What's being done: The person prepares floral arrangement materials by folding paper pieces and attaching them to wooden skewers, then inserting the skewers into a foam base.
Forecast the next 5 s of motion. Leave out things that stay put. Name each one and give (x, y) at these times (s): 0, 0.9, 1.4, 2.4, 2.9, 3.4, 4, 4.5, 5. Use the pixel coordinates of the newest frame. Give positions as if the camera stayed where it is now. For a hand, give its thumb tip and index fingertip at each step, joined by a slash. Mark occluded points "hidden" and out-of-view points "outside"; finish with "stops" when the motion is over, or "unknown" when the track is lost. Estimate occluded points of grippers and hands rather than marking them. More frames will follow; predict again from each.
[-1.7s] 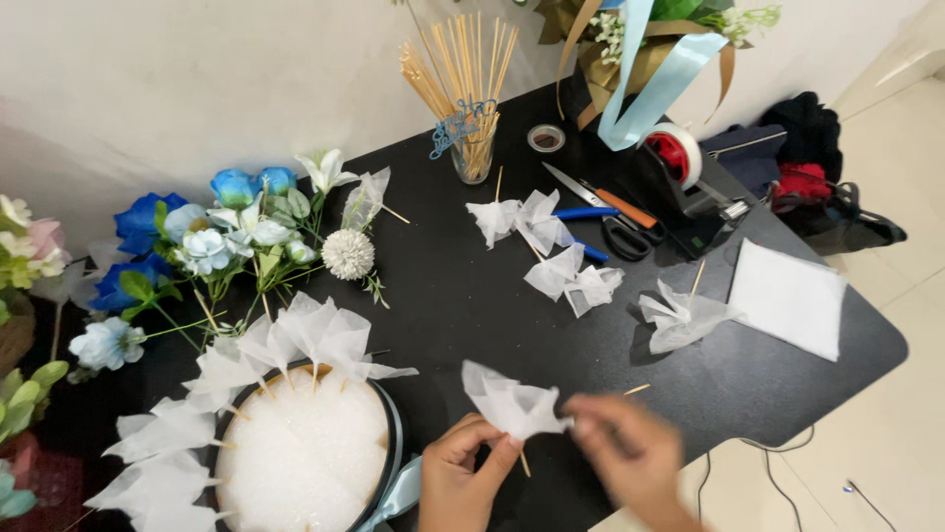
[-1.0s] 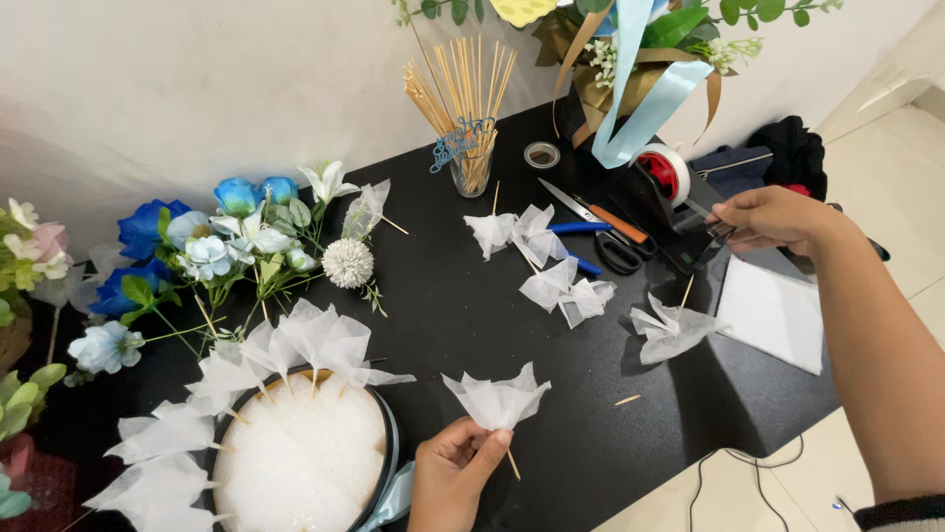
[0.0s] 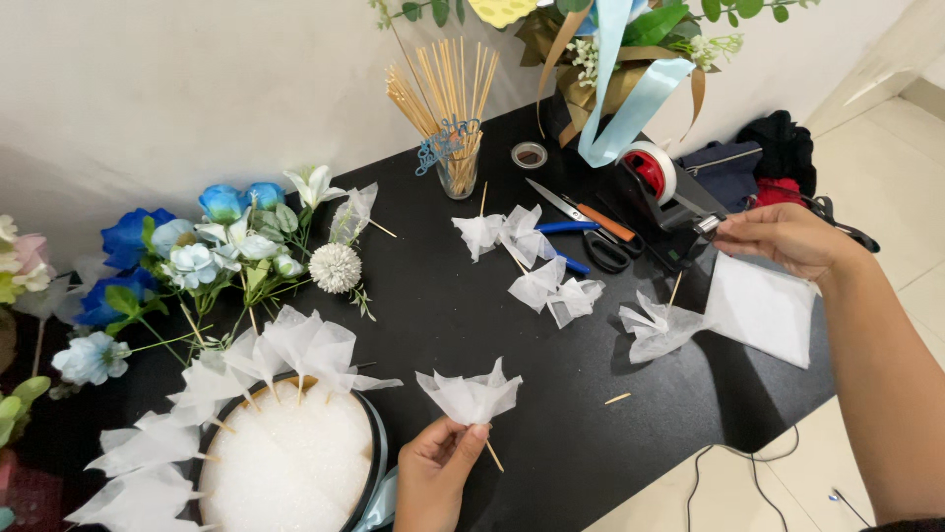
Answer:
white folded paper on a wooden skewer: (471, 399) (477, 404) (476, 404) (474, 409) (451, 473) (462, 499) (472, 513) (471, 522) (478, 516)
strip of clear tape: (707, 217) (703, 221) (709, 238) (600, 436) outside outside outside hidden hidden
left hand: (484, 428)/(491, 424) (487, 430)/(495, 425) (486, 433)/(495, 425) (478, 444)/(481, 448) (463, 524)/(465, 520) outside outside stops
right hand: (729, 229)/(714, 229) (723, 234)/(713, 235) (718, 243)/(712, 238) (611, 471)/(586, 403) outside outside outside outside outside

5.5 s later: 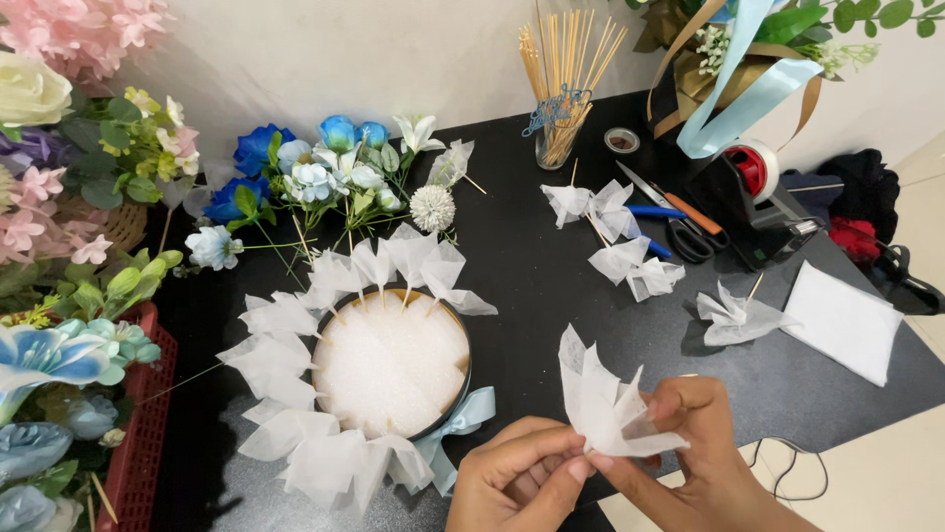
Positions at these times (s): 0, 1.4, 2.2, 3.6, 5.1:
white folded paper on a wooden skewer: (607, 409) (611, 431) (617, 431) (600, 429) (610, 398)
left hand: (588, 460)/(592, 445) (577, 448)/(590, 447) (585, 454)/(589, 443) (579, 465)/(594, 451) (582, 433)/(573, 421)
right hand: (606, 458)/(656, 420) (602, 459)/(666, 437) (588, 449)/(650, 475) (601, 455)/(603, 423) (595, 426)/(588, 415)

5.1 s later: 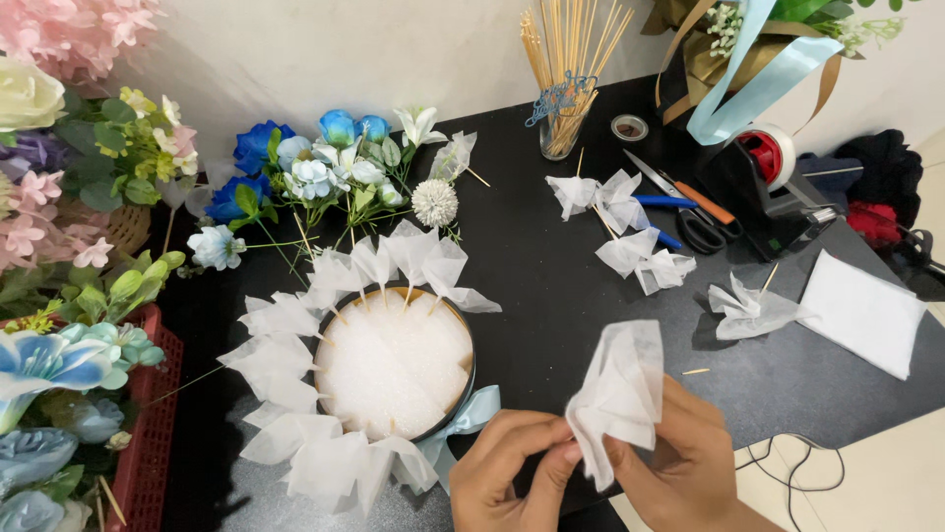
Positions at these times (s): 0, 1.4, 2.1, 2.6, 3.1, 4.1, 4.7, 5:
white folded paper on a wooden skewer: (614, 402) (597, 401) (600, 388) (609, 388) (632, 400) (626, 417) (625, 437) (627, 440)
left hand: (584, 440)/(575, 427) (577, 436)/(574, 400) (572, 439)/(578, 432) (575, 439)/(585, 427) (582, 437)/(554, 457) (581, 441)/(582, 439) (584, 451)/(581, 454) (582, 446)/(590, 456)
right hand: (599, 431)/(591, 419) (589, 436)/(610, 451) (588, 436)/(599, 428) (581, 432)/(600, 440) (588, 437)/(598, 394) (583, 454)/(603, 449) (625, 452)/(645, 476) (584, 457)/(598, 452)

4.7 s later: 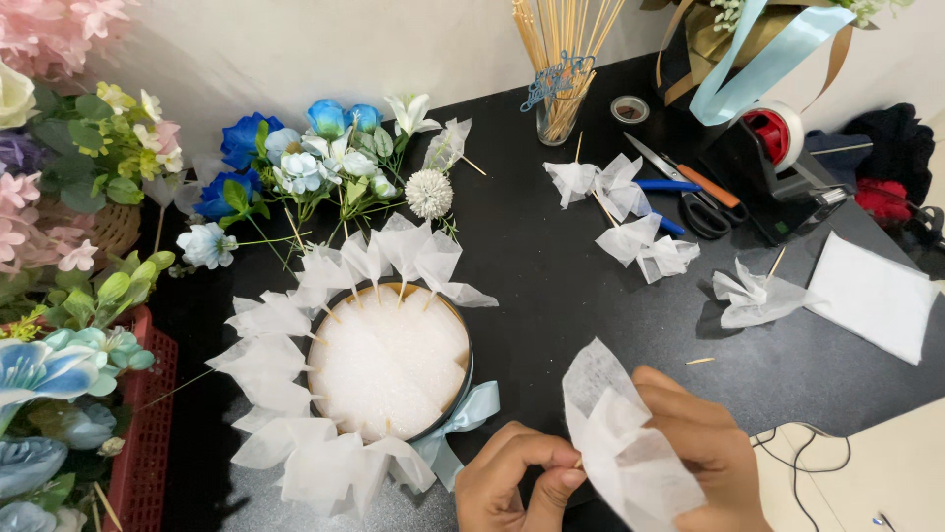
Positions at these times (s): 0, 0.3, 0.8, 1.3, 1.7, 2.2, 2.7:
white folded paper on a wooden skewer: (623, 440) (625, 444) (617, 433) (620, 428) (599, 417) (618, 416) (601, 423)
left hand: (581, 456)/(578, 458) (578, 452)/(587, 460) (568, 452)/(579, 467) (576, 456)/(592, 480) (580, 482)/(591, 496) (565, 448)/(573, 452) (550, 454)/(560, 455)
right hand: (624, 458)/(644, 482) (581, 461)/(596, 456) (598, 432)/(619, 444) (580, 453)/(602, 440) (590, 460)/(633, 395) (592, 436)/(649, 397) (569, 438)/(628, 398)

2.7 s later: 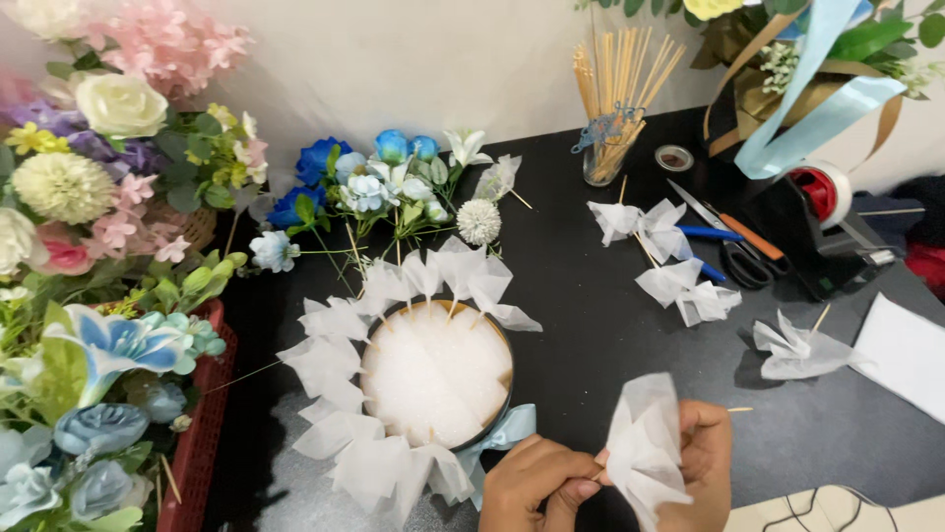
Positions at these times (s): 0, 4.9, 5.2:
white folded paper on a wooden skewer: (645, 448) (665, 514) (630, 430)
left hand: (598, 469)/(606, 474) outside/(663, 517) (617, 468)/(635, 435)

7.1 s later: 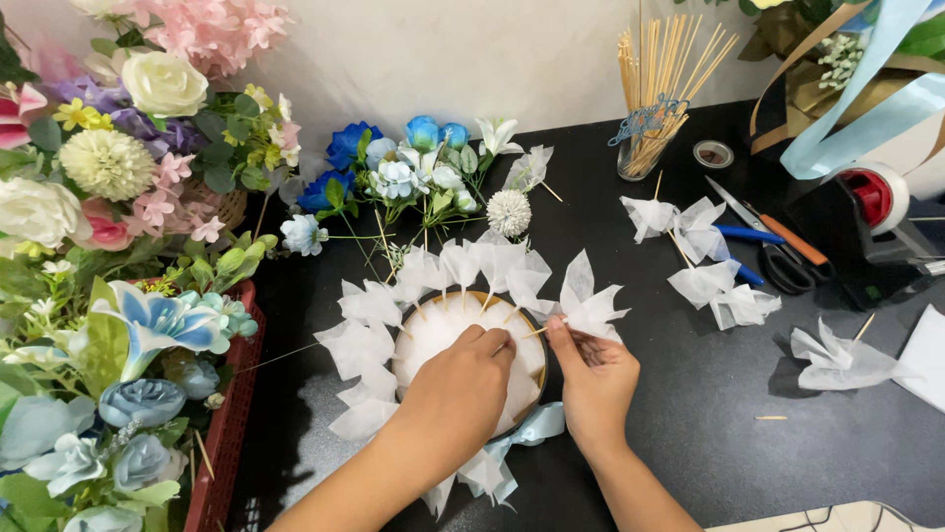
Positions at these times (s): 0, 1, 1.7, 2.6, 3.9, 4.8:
white folded paper on a wooden skewer: (585, 306) (570, 312) (567, 318) (555, 322) (562, 328) (548, 317)
left hand: (478, 382)/(504, 364) (518, 360)/(517, 352) (537, 329)/(537, 326) (528, 331)/(527, 335) (577, 316)/(550, 324) (535, 280)/(551, 266)
right hand: (552, 322)/(548, 320) (539, 327)/(539, 329) (539, 361)/(544, 336) (542, 365)/(552, 347) (565, 326)/(581, 335) (551, 344)/(565, 314)

